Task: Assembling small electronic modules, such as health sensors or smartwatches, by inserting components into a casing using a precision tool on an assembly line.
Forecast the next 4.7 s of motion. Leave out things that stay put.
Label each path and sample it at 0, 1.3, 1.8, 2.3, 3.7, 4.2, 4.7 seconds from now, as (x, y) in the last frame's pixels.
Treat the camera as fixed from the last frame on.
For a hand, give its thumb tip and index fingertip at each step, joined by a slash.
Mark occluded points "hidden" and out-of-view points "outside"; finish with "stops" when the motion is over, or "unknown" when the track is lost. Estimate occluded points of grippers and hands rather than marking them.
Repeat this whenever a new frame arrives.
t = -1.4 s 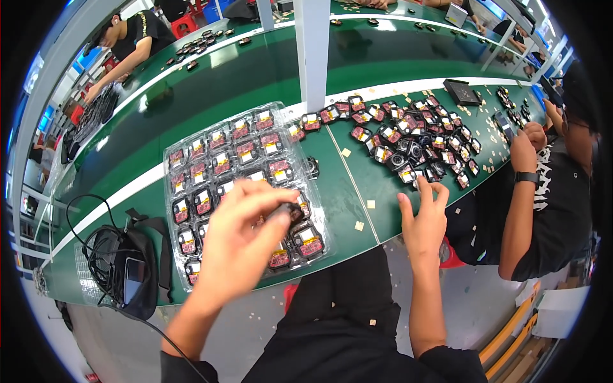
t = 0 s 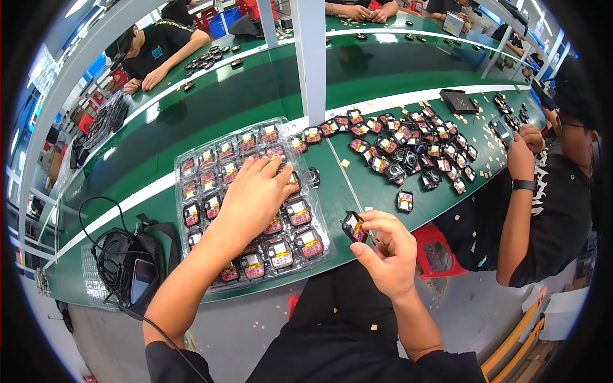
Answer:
black smartwatch module with pink board: (355, 228) (336, 258) (327, 261) (327, 267) stops
metal tweezers: (377, 245) (347, 295) (359, 265) (345, 265) stops
left hand: (290, 188)/(285, 167) (328, 268)/(330, 240) (336, 291)/(322, 244) (336, 295)/(322, 254) stops
right hand: (351, 246)/(364, 226) (334, 279)/(350, 261) (337, 279)/(351, 253) (352, 269)/(350, 257) (350, 271)/(349, 261) stops

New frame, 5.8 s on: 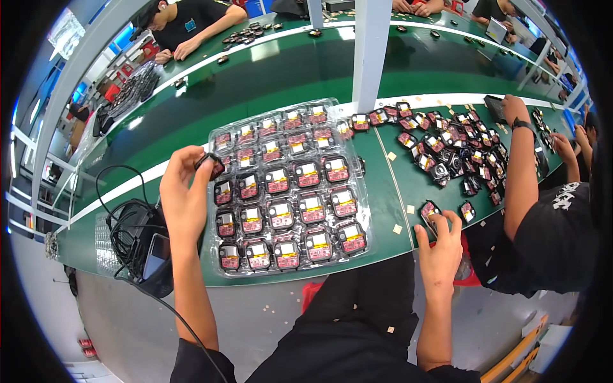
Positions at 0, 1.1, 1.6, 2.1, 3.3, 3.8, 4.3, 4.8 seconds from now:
black smartwatch module with pink board: (211, 166) (226, 164) (233, 164) stops
black smartwatch module with pink board: (430, 214) (390, 238) (368, 312) (370, 285) (363, 285) (362, 285) (361, 290) (360, 291)
metal tweezers: (433, 226) (408, 261) (386, 329) (376, 277) (371, 281) (371, 280) (372, 287) (371, 285)
left hand: (215, 162)/(212, 152) (225, 163)/(219, 152) (357, 304)/(369, 284) (353, 298)/(351, 259) (351, 303)/(349, 264) (352, 302)/(347, 265) (349, 307)/(349, 267) (351, 310)/(350, 270)
right hand: (425, 228)/(437, 219) (379, 254)/(401, 237) (365, 314)/(382, 300) (381, 283)/(379, 268) (377, 284)/(380, 277) stops

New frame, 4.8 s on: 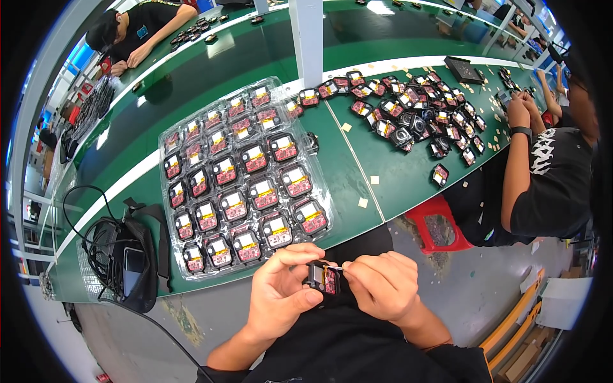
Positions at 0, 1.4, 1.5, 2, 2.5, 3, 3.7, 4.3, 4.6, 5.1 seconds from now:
black smartwatch module with pink board: (324, 279) (187, 155) (191, 154) stops
black smartwatch module with pink board: (440, 174) (426, 184) (427, 185) (403, 192) (334, 292) (316, 276) (320, 278) (321, 276) (320, 272) (318, 272)
metal tweezers: (341, 269) (430, 188) (431, 190) (412, 201) (364, 309) (347, 274) (344, 270) (344, 267) stops
left hand: (321, 300)/(313, 256) (179, 153)/(179, 141) (184, 151)/(182, 141) (190, 151)/(187, 139) (307, 281)/(334, 252) (312, 298)/(319, 244) (323, 300)/(313, 251) (331, 302)/(316, 249) (332, 294)/(317, 245) (325, 291)/(306, 241)
right hand: (348, 269)/(349, 263) (425, 188)/(432, 182) (426, 189)/(432, 182) (396, 202)/(405, 189) (335, 305)/(351, 283) (350, 281)/(355, 258) (349, 276)/(351, 265) (348, 272)/(354, 263) stops

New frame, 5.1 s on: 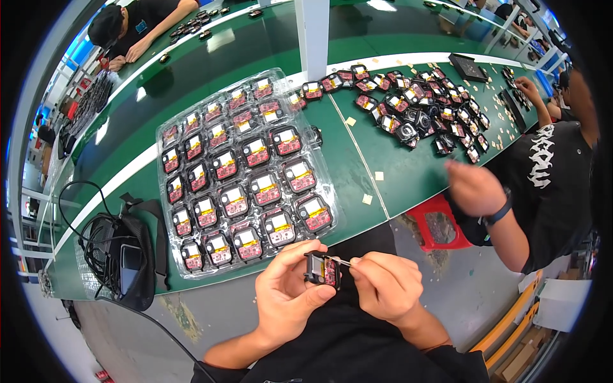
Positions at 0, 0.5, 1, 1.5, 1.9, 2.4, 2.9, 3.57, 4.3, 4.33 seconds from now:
black smartwatch module with pink board: (323, 270) (327, 270) (327, 272) (327, 270) (327, 270) (305, 287) (195, 140) (217, 131) (223, 132) (223, 132)
black smartwatch module with pink board: hidden hidden (406, 180) (406, 180) (406, 180) (406, 180) (405, 185) (403, 187) (353, 290) (354, 288)
metal tweezers: (347, 263) (347, 263) (347, 264) (347, 263) (345, 263) (384, 231) (405, 190) (410, 197) (377, 296) (377, 294)
left hand: (330, 290)/(310, 238) (341, 292)/(319, 243) (342, 293)/(320, 243) (341, 291)/(320, 242) (339, 290)/(321, 242) (322, 317)/(302, 253) (192, 135)/(190, 121) (215, 129)/(212, 113) (323, 278)/(357, 259) (321, 280)/(356, 259)
right hand: (352, 266)/(357, 261) (355, 266)/(358, 261) (352, 268)/(357, 260) (353, 267)/(356, 261) (349, 266)/(352, 258) (383, 233)/(386, 222) (396, 191)/(407, 180) (395, 198)/(408, 178) (357, 297)/(363, 266) (358, 297)/(365, 264)

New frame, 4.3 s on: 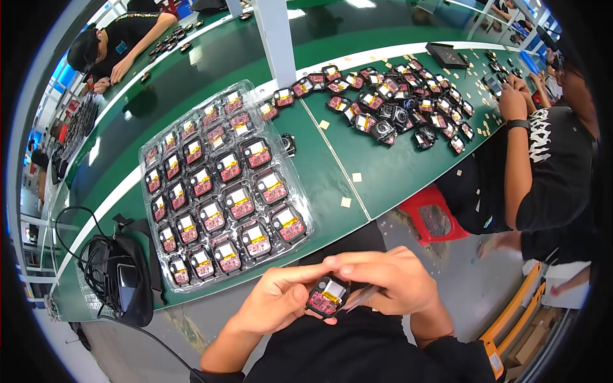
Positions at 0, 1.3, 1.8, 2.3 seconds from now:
black smartwatch module with pink board: (328, 296) (317, 279) (322, 280) (324, 283)
metal tweezers: (357, 300) (339, 272) stops
left hand: (297, 289)/(336, 264) (331, 311)/(316, 259) (331, 306)/(317, 257) (330, 304)/(318, 257)
right hand: (340, 302)/(340, 271) (348, 276)/(349, 269) (345, 273)/(348, 267) (343, 276)/(344, 270)

